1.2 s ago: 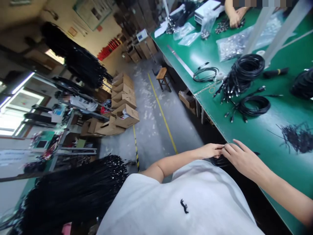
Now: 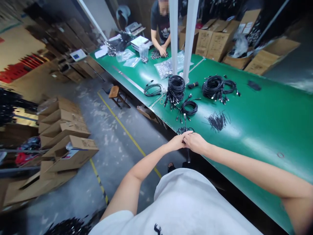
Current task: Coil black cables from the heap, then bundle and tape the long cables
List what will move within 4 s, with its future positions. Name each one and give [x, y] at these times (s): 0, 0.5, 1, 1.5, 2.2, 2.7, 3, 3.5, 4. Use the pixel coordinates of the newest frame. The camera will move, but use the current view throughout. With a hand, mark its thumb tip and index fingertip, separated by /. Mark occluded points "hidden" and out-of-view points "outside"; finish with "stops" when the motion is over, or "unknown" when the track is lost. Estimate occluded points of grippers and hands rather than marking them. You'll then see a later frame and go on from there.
coiled black cable: [185, 135] [193, 136] [184, 160] [189, 144] [199, 137] [203, 147] [210, 145] [205, 137] [201, 132]
left hand: [190, 147]/[191, 131] [187, 146]/[191, 141] [182, 155]/[189, 156] [194, 165]/[197, 164] [200, 157]/[202, 153] [200, 146]/[202, 147] [199, 142]/[201, 146] [197, 129]/[199, 136] [200, 128]/[198, 129]
right hand: [188, 142]/[187, 141] [191, 148]/[193, 149] [186, 155]/[190, 154] [193, 142]/[195, 143] [202, 147]/[203, 149] [201, 145]/[201, 146] [203, 144]/[201, 150] [208, 136]/[206, 137] [197, 137]/[199, 143]

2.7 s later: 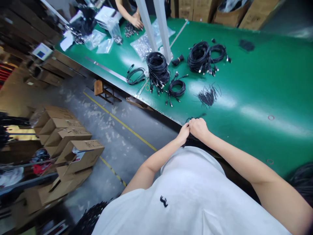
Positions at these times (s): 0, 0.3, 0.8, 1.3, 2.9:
coiled black cable: [194, 125] [200, 122] [194, 116] [190, 111] [176, 86]
left hand: [192, 125]/[194, 125] [190, 121]/[192, 125] [185, 109]/[189, 116] [189, 107]/[187, 108] [174, 107]/[175, 103]
right hand: [192, 124]/[192, 125] [193, 122]/[192, 128] [198, 113]/[197, 115] [187, 117]/[190, 122] [268, 186]/[284, 199]

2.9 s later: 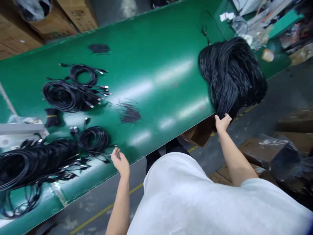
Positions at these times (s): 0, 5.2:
taped bundle of long black cables: [223, 82] [173, 113]
left hand: [121, 153]/[116, 148] [169, 134]/[169, 129]

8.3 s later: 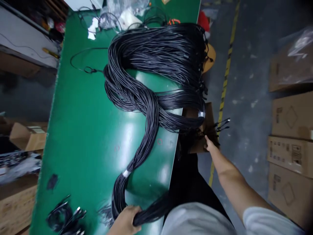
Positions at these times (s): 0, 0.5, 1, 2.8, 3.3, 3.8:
taped bundle of long black cables: [127, 173] [124, 176] [122, 179] [146, 152] [155, 146] [127, 158]

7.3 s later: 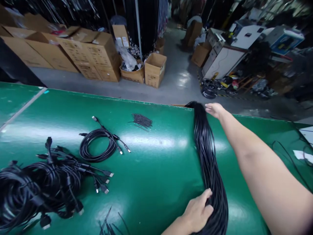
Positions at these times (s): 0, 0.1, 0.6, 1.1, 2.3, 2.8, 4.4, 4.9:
taped bundle of long black cables: [211, 173] [210, 173] [202, 193] [209, 232] [222, 218] outside [199, 200] [182, 197]
left hand: [211, 206]/[209, 187] [212, 209]/[206, 184] outside outside [210, 229]/outside outside outside outside
right hand: [205, 104]/[208, 101] [205, 112]/[208, 108] outside outside outside outside outside outside

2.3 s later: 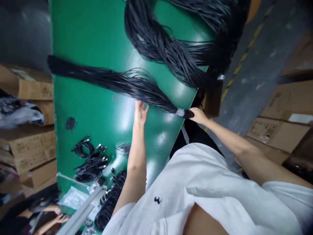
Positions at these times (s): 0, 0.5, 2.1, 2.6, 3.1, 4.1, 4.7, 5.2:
taped bundle of long black cables: [137, 88] [142, 94] [129, 98] [137, 105] [141, 100] [152, 100] [156, 100] [157, 101]
small silver cutter blade: hidden hidden outside outside [200, 0] [189, 92] [181, 108] [182, 108]
left hand: [135, 101]/[142, 102] [139, 98]/[145, 95] [164, 112]/[168, 110] [168, 116]/[172, 114] [169, 107]/[170, 109] [178, 108]/[165, 105] [175, 108]/[164, 106] [178, 108]/[165, 105]
right hand: [189, 118]/[187, 114] [186, 120]/[182, 114] outside outside [197, 1]/[199, 5] [188, 94]/[188, 90] [180, 108]/[179, 109] [181, 109]/[180, 107]

